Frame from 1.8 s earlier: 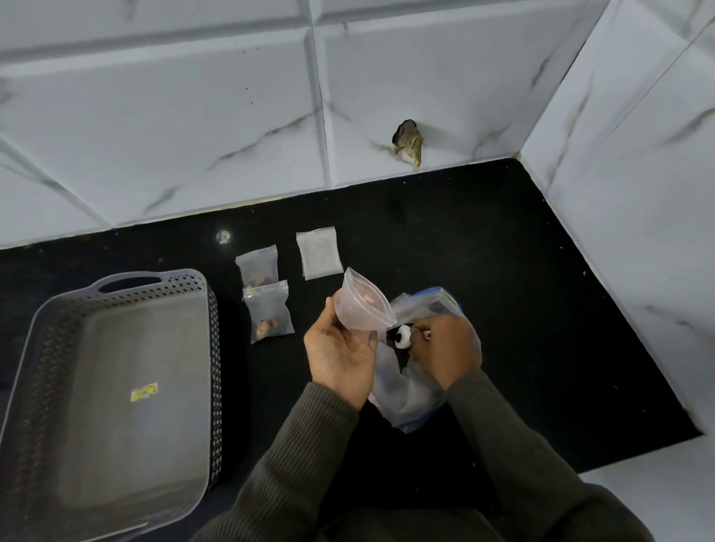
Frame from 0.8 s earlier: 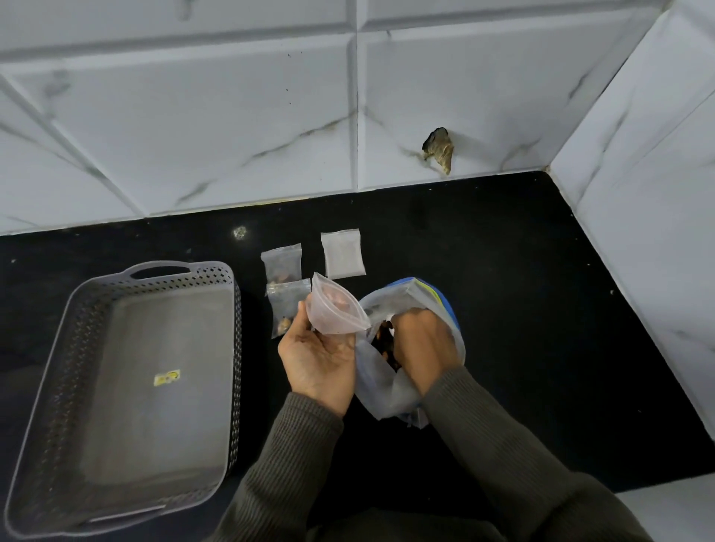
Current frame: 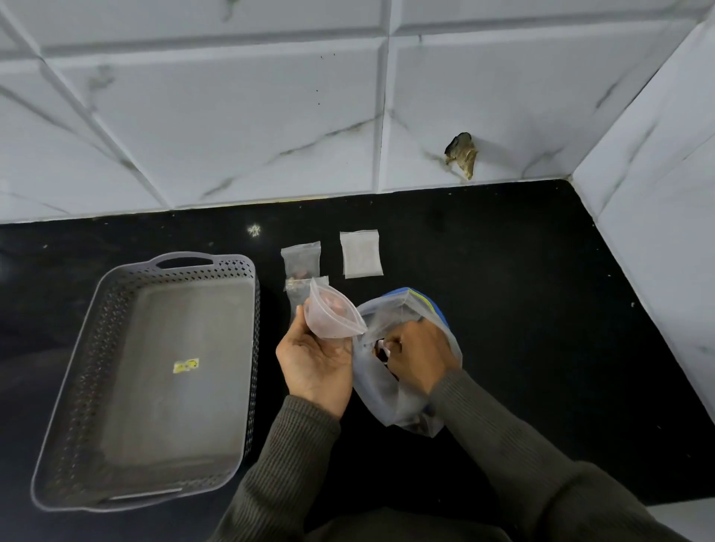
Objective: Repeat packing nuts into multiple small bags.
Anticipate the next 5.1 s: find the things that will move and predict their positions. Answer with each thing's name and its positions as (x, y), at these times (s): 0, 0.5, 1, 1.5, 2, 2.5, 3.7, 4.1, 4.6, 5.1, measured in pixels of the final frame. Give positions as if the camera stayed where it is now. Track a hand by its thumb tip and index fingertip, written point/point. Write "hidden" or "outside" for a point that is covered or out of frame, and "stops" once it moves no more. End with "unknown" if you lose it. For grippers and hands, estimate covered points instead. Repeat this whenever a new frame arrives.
small clear zip bag: (332, 313) (327, 319) (344, 333) (382, 334) (389, 327) (394, 326) (328, 317) (329, 325) (327, 325) (421, 321)
white plastic measuring spoon: (384, 349) (383, 352) (430, 356) (445, 334) (415, 324) (411, 323) (401, 351) (390, 353) (394, 375) (452, 364)
large blue-zip bag of nuts: (402, 360) (402, 360) (402, 360) (402, 360) (402, 360) (402, 360) (402, 360) (402, 360) (402, 360) (476, 341)
left hand: (309, 304)/(327, 290) (307, 311)/(327, 299) (323, 320)/(338, 310) (360, 320)/(376, 309) (362, 318)/(386, 311) (376, 320)/(397, 314) (324, 313)/(340, 296) (309, 315)/(332, 300) (308, 316)/(329, 300) (395, 301)/(426, 296)
right hand: (389, 343)/(390, 354) (387, 345)/(382, 351) (442, 354)/(430, 353) (463, 335)/(446, 325) (447, 362)/(433, 331) (455, 354)/(433, 328) (413, 353)/(400, 343) (393, 357)/(390, 357) (396, 367)/(398, 368) (453, 353)/(442, 347)

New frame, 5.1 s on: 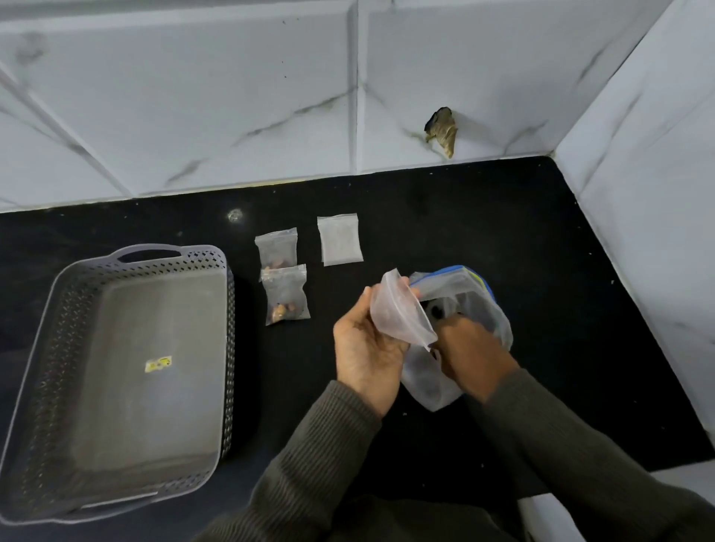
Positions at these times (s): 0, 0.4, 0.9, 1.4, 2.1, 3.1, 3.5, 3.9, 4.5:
small clear zip bag: (399, 311) (389, 341) (379, 337) (371, 337) (369, 333) (405, 358) (407, 362) (400, 342) (393, 324)
white plastic measuring spoon: (433, 351) (442, 367) (433, 349) (428, 357) (434, 353) (485, 380) (460, 393) (421, 373) (391, 354)
large blue-zip bag of nuts: (452, 335) (445, 360) (442, 360) (434, 360) (436, 364) (436, 401) stops
left hand: (372, 290)/(403, 285) (363, 317)/(393, 312) (354, 319)/(383, 312) (353, 321)/(376, 316) (351, 318)/(374, 311) (387, 336)/(416, 331) (390, 341)/(416, 335) (376, 327)/(396, 327) (379, 310)/(407, 312)
right hand: (434, 340)/(423, 334) (444, 366)/(438, 353) (445, 355)/(437, 352) (430, 363)/(422, 337) (442, 343)/(437, 341) (506, 381)/(488, 363) (474, 387)/(459, 370) (432, 415)/(428, 391) (450, 383)/(398, 355)

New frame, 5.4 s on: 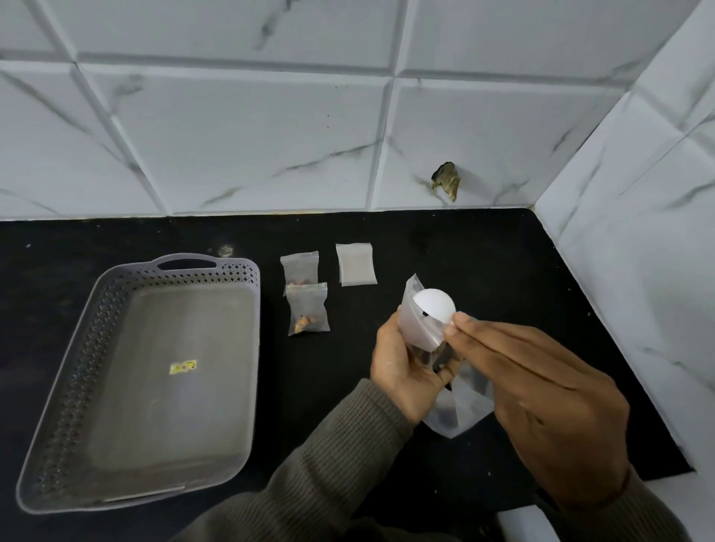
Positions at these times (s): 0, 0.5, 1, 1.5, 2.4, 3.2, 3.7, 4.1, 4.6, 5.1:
small clear zip bag: (419, 320) (411, 317) (384, 348) (383, 356) (367, 349) (316, 343) (320, 342) (310, 351) (292, 358) (293, 352)
white plastic measuring spoon: (469, 316) (484, 310) (469, 369) (447, 369) (461, 376) stops
left hand: (412, 307)/(443, 320) (404, 313)/(427, 323) (368, 336)/(380, 343) (364, 344)/(377, 352) (336, 329)/(356, 330) (336, 303)/(341, 301) (336, 313)/(340, 311) (336, 324)/(336, 322) (304, 331)/(311, 341) (295, 324)/(306, 333)

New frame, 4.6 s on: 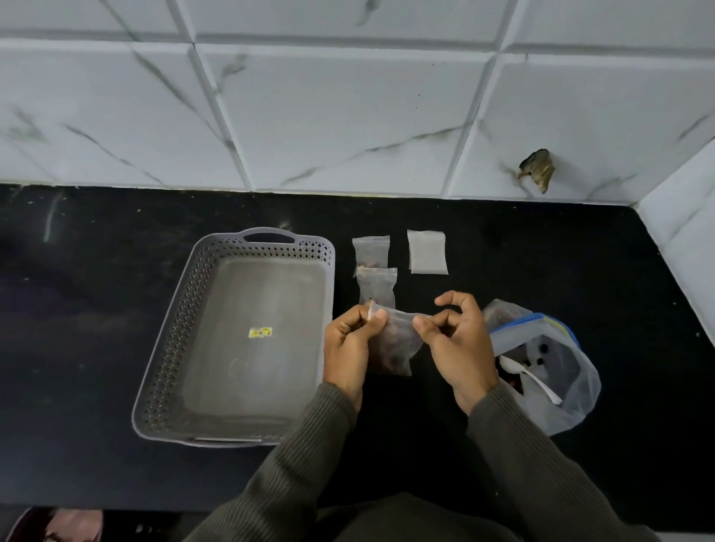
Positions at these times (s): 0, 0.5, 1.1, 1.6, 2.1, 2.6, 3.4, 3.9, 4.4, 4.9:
small clear zip bag: (394, 340) (386, 336) (390, 287) (386, 288) (393, 311) stops
small clear zip bag: (427, 253) (427, 253) (427, 253) (427, 253) (426, 247) (449, 249) (435, 283) (427, 328) (445, 343) (454, 360)
left hand: (381, 313)/(390, 324) (371, 306)/(381, 316) (382, 298)/(380, 296) (387, 303)/(361, 281) (418, 252)/(414, 237) (422, 261)/(411, 237) (425, 267)/(423, 260) (408, 315)/(411, 317) (443, 371)/(454, 349) (445, 363)/(443, 367)
right hand: (417, 319)/(434, 296) (404, 314)/(413, 303) (404, 289)/(402, 291) (402, 291)/(407, 291) (431, 248)/(447, 244) (449, 256)/(458, 253) (445, 289)/(443, 291) (439, 338)/(454, 320) (447, 359)/(444, 353) (444, 380)/(439, 374)

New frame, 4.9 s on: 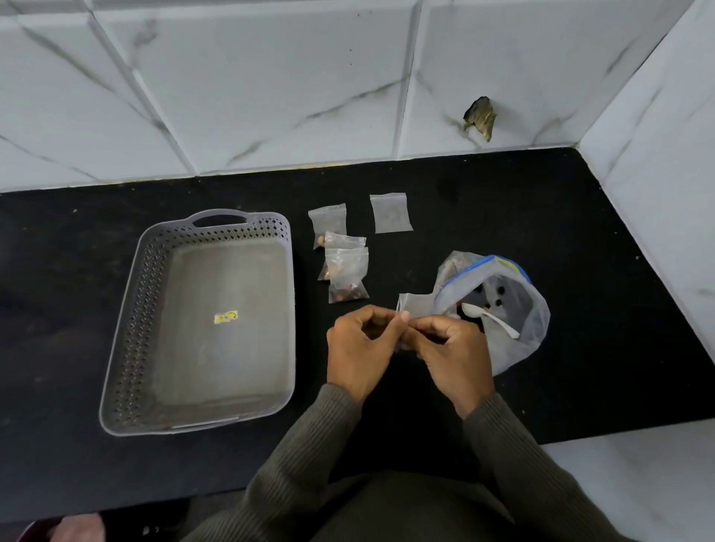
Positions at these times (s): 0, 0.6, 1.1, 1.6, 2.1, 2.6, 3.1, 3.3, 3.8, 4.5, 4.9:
white plastic measuring spoon: (490, 317) (490, 317) (490, 317) (490, 317) (490, 317) (490, 317) (490, 317) (490, 317) (490, 317) (479, 309) (481, 307)
small clear zip bag: (414, 311) (401, 318) (402, 318) (394, 327) (402, 319) (391, 320) (386, 307) (397, 310) (405, 316) (426, 313) (436, 306)
left hand: (404, 314)/(403, 318) (387, 313)/(384, 313) (398, 320)/(390, 318) (389, 325)/(386, 305) (395, 311)/(387, 278) (381, 299)/(413, 313) (386, 296)/(409, 309) (393, 301)/(427, 315) (411, 309)/(426, 313) (434, 291)/(448, 292) (444, 286)/(457, 287)
right hand: (405, 330)/(400, 325) (413, 322)/(417, 320) (400, 322)/(409, 296) (395, 323)/(400, 300) (404, 312)/(402, 300) (386, 319)/(390, 313) (393, 347)/(389, 311) (403, 334)/(403, 329) (417, 344)/(412, 336) (485, 309)/(483, 302) (485, 304)/(484, 303)

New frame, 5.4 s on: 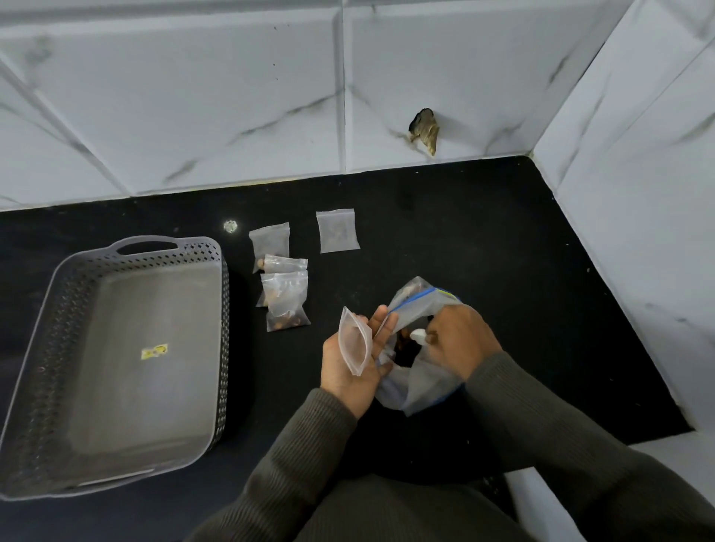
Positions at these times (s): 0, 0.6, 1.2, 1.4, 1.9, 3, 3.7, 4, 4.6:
white plastic measuring spoon: (422, 336) (412, 344) (429, 344) (433, 344) (444, 354) (404, 348) (392, 332) (397, 331) (421, 330)
large blue-zip bag of nuts: (422, 346) (420, 350) (424, 356) (426, 359) (429, 362) (412, 358) stops
small clear zip bag: (354, 341) (359, 347) (354, 351) (354, 352) (358, 347) (373, 339) (380, 336) (384, 335) (385, 329)
left hand: (362, 322)/(370, 321) (353, 322)/(374, 323) (360, 325)/(370, 326) (362, 322)/(373, 324) (358, 326)/(375, 328) (338, 323)/(362, 327) (350, 325)/(369, 332) (355, 323)/(375, 329) (355, 320)/(371, 322)
right hand: (428, 334)/(432, 336) (419, 334)/(422, 346) (444, 346)/(434, 345) (443, 344)/(435, 341) (454, 358)/(445, 358) (402, 356)/(407, 352) (385, 372)/(419, 377) (439, 373)/(403, 342) (428, 354)/(433, 354)

